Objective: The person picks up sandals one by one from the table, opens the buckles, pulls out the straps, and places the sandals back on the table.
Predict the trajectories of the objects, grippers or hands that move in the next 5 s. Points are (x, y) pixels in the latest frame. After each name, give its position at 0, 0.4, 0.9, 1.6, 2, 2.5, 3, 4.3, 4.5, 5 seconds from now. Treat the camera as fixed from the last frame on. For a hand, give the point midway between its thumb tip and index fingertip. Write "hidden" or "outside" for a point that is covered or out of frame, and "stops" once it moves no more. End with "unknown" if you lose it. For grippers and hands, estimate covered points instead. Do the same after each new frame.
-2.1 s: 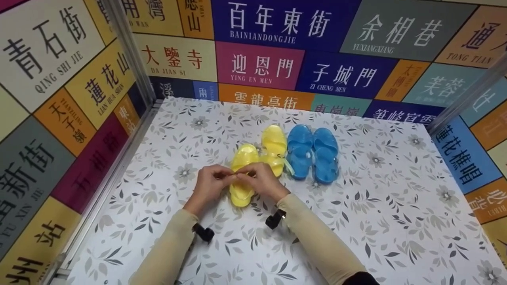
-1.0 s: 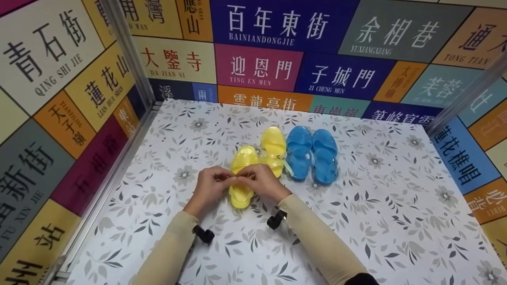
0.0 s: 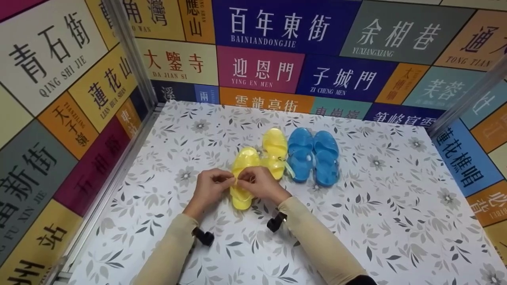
left hand: (239, 173) (241, 174) (240, 174) (241, 174) (239, 173) (237, 174) (239, 173) (243, 186) (243, 189) (244, 192)
right hand: (242, 178) (239, 176) (241, 178) (237, 177) (239, 178) (244, 181) (238, 179) (249, 183) (254, 185) (254, 186)

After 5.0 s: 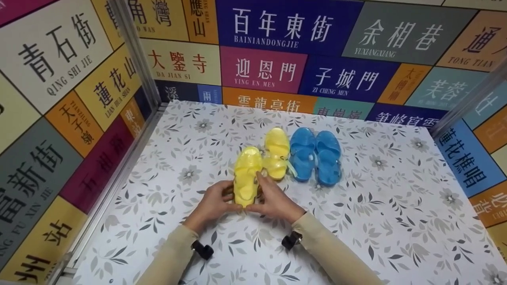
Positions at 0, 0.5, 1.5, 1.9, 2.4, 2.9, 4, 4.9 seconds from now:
yellow plastic sandal: (247, 175) (247, 175) (244, 168) (242, 163) (242, 159) (245, 153) (248, 150) (249, 150)
left hand: (246, 190) (246, 191) (245, 183) (243, 178) (243, 170) (245, 164) (249, 162) (263, 184)
right hand: (256, 185) (253, 185) (253, 177) (250, 172) (247, 167) (254, 164) (258, 161) (271, 181)

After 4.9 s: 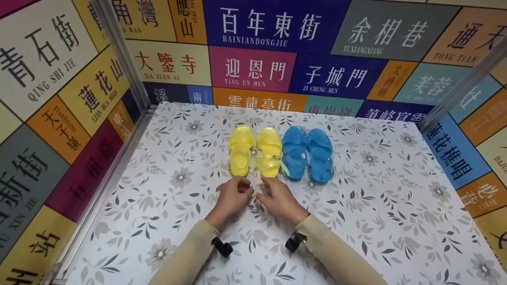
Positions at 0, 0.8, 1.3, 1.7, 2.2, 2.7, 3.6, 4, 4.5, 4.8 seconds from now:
yellow plastic sandal: (269, 153) (269, 153) (269, 153) (269, 152) (269, 153) (270, 153) (268, 158) (268, 162) (267, 168) (266, 171)
left hand: (257, 184) (263, 176) (267, 168) (270, 165) (271, 166) (271, 170) (270, 173) (270, 177) (269, 185) (267, 189)
right hand: (265, 181) (280, 178) (279, 177) (276, 173) (276, 171) (279, 169) (277, 174) (277, 178) (278, 183) (274, 190)

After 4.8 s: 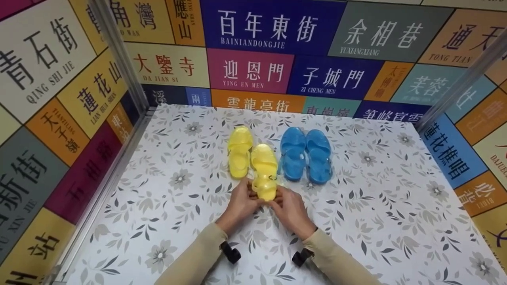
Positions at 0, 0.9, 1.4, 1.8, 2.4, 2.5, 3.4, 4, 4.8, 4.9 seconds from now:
left hand: (266, 190) (254, 180) (278, 177) stops
right hand: (273, 190) (282, 189) (283, 188) (284, 189) (283, 187) (283, 187) (283, 184) (282, 186) (278, 181) (279, 182)

